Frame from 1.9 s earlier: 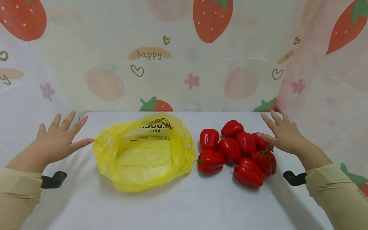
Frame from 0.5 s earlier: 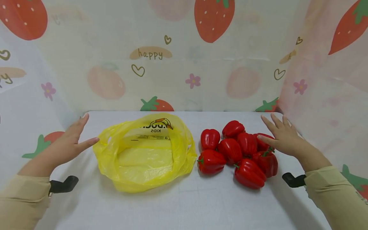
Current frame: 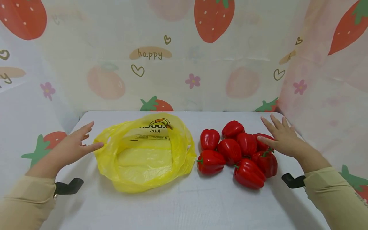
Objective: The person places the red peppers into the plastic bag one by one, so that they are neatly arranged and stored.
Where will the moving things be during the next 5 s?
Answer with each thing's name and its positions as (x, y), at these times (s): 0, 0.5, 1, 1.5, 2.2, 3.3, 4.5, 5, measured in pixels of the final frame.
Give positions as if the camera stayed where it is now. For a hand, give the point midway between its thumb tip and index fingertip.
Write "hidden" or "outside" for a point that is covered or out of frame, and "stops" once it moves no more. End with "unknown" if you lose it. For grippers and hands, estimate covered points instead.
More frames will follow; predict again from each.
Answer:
red bell pepper: (266, 164) (266, 164) (266, 164) (266, 164) (266, 164) (266, 164) (264, 163) (258, 161)
left hand: (103, 132) (106, 139) (108, 144) (107, 145) (105, 142) stops

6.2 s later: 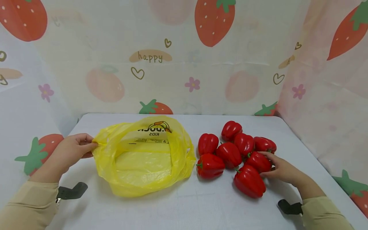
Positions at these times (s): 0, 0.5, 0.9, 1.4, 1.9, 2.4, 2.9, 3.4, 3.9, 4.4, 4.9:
red bell pepper: (259, 162) (259, 161) (260, 162) (261, 162) (265, 158) (263, 150) (250, 141) (230, 134) (200, 132) (172, 133) (150, 136)
right hand: (251, 160) (251, 159) (252, 160) (255, 160) (258, 156) (256, 148) (244, 141) (226, 134) (197, 130) (172, 131) (152, 134)

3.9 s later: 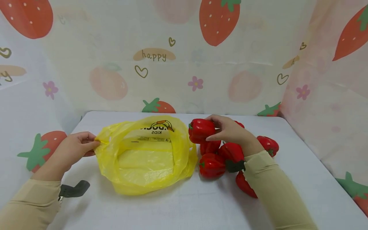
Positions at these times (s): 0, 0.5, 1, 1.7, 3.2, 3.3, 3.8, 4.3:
red bell pepper: (202, 131) (174, 131) (153, 134) (142, 144) (131, 143) stops
right hand: (200, 130) (174, 130) (154, 133) (144, 141) (140, 145) (140, 145) (143, 141) (150, 134)

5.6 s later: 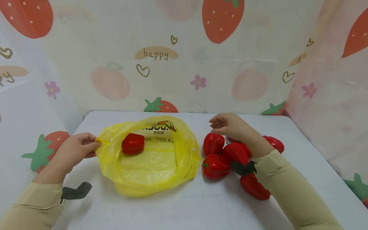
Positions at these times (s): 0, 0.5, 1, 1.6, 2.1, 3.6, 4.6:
red bell pepper: (255, 185) (255, 185) (255, 185) (255, 185) (257, 183) (258, 172) (259, 166)
right hand: (206, 127) (229, 130) (241, 145) (249, 162) (247, 170) (254, 166) (255, 162)

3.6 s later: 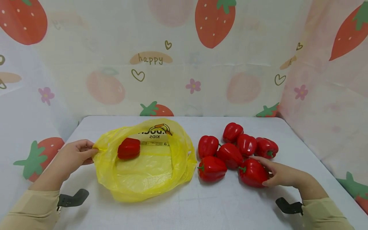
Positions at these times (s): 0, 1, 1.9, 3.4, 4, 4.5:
red bell pepper: (254, 172) (254, 167) (256, 163) (219, 139) (188, 136) (167, 136)
right hand: (249, 167) (250, 163) (253, 160) (217, 138) (189, 135) (169, 135)

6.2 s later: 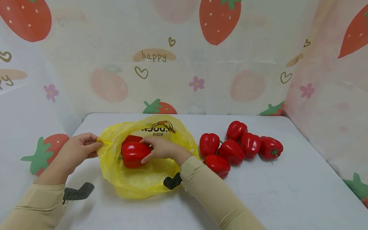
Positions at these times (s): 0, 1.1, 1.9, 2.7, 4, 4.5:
right hand: (140, 151) (139, 152) (137, 152) (140, 152) (172, 129) (189, 133)

